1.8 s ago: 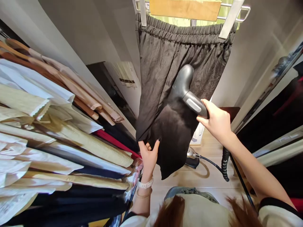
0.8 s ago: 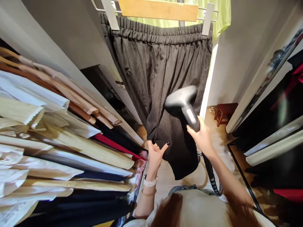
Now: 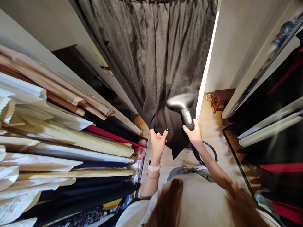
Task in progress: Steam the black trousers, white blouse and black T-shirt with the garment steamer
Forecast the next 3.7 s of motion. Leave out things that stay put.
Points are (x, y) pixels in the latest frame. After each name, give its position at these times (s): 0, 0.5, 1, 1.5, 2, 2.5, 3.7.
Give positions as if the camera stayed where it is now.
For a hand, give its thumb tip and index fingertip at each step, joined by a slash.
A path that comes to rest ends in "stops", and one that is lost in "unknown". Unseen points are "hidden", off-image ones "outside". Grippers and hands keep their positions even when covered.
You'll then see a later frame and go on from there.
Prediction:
black trousers: (159, 66) (162, 68) (162, 68) (158, 70) (154, 67) (157, 69) (161, 84)
garment steamer head: (183, 107) (181, 113) (180, 113) (167, 103) (158, 120) (168, 119) (165, 130)
left hand: (169, 129)/(156, 121) (167, 130)/(154, 125) (161, 132)/(151, 127) (144, 132)/(140, 122) (135, 137)/(138, 130) (139, 136)/(136, 124) (145, 137)/(143, 128)
right hand: (184, 124)/(188, 119) (182, 130)/(186, 125) (181, 131)/(185, 125) (182, 121)/(181, 110) (175, 127)/(171, 118) (179, 133)/(179, 124) (171, 146)/(172, 140)

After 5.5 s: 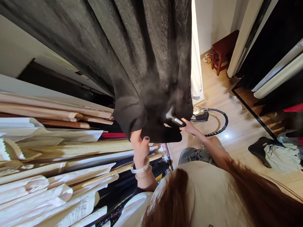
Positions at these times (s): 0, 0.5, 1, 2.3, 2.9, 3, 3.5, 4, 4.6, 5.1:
black trousers: (140, 57) (148, 59) (149, 61) (143, 60) (125, 50) (125, 38) (120, 36) (121, 32) (115, 42) (150, 64)
garment steamer head: (172, 117) (177, 121) (181, 124) (175, 105) (174, 109) (177, 113) (176, 113) (174, 111) (175, 118) (199, 107)
left hand: (144, 138)/(145, 124) (157, 149)/(154, 125) (161, 158)/(148, 129) (151, 180)/(145, 133) (145, 182)/(138, 133) (143, 182)/(141, 133) (133, 181)/(140, 138) (131, 172)/(136, 135) (117, 205)/(127, 149) (127, 167)/(103, 140)

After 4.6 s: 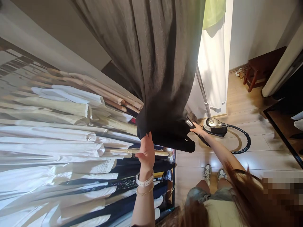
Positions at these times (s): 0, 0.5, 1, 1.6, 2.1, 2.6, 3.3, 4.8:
black trousers: (159, 63) (176, 77) (195, 60) (213, 64) (210, 83) (203, 109) (200, 129) (190, 124)
garment steamer head: (188, 122) (214, 118) (247, 112) (288, 130) (260, 136) (242, 167) (204, 198) (185, 202)
left hand: (131, 158)/(146, 129) (142, 140)/(134, 119) (181, 118)/(165, 107) (223, 140)/(220, 138) (206, 153)/(203, 154) (186, 187)/(187, 187) (179, 224)/(177, 224) (179, 222)/(179, 226)

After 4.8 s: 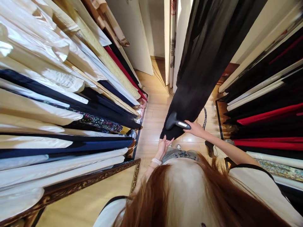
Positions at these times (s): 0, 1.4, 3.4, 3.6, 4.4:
black trousers: (204, 60) (203, 53) (204, 67) (205, 69) (212, 78)
garment steamer head: (175, 122) (200, 72) (213, 100) (208, 104) (222, 128)
left hand: (167, 133)/(164, 138) (170, 134)/(168, 136) (166, 135)/(169, 134) unknown
right hand: (184, 130)/(184, 121) (203, 86)/(210, 79) (209, 109)/(208, 109) (203, 113)/(203, 112) (214, 137)/(213, 134)

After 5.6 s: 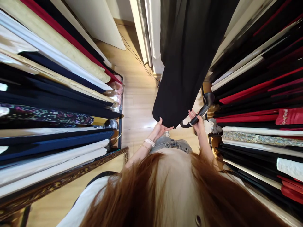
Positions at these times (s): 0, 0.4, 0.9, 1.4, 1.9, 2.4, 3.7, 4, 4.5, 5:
black trousers: (189, 57) (183, 53) (180, 44) (183, 50) (185, 47) (181, 39) (177, 33) (179, 32) (180, 29) (177, 33)
garment steamer head: (207, 103) (187, 95) (176, 107) (173, 111) (171, 108) (177, 91) (164, 93) (162, 103) (161, 102) (158, 105)
left hand: (161, 117)/(166, 117) (154, 119)/(162, 118) (157, 113)/(166, 114) (158, 112)/(167, 113) (157, 113)/(165, 114) (152, 114)/(161, 115) (146, 118)/(149, 118) stops
right hand: (196, 116)/(197, 114) (186, 113)/(190, 112) (174, 120)/(178, 121) (171, 123)/(175, 124) (170, 119)/(174, 119) (176, 103)/(183, 102) (174, 104)/(179, 99) (173, 112)/(177, 106) (171, 114)/(175, 108) (170, 115)/(173, 108)

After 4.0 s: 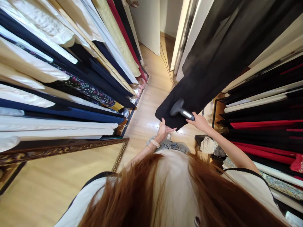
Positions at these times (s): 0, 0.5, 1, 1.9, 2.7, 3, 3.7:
garment steamer head: (180, 109) (179, 108) (176, 110) (178, 109) (176, 107) (177, 106) (190, 98)
right hand: (187, 120)/(192, 116) (185, 121)/(190, 116) (184, 121)/(188, 117) (185, 121)/(189, 116) (182, 121)/(187, 116) (182, 121)/(187, 116) (193, 112)/(198, 108)

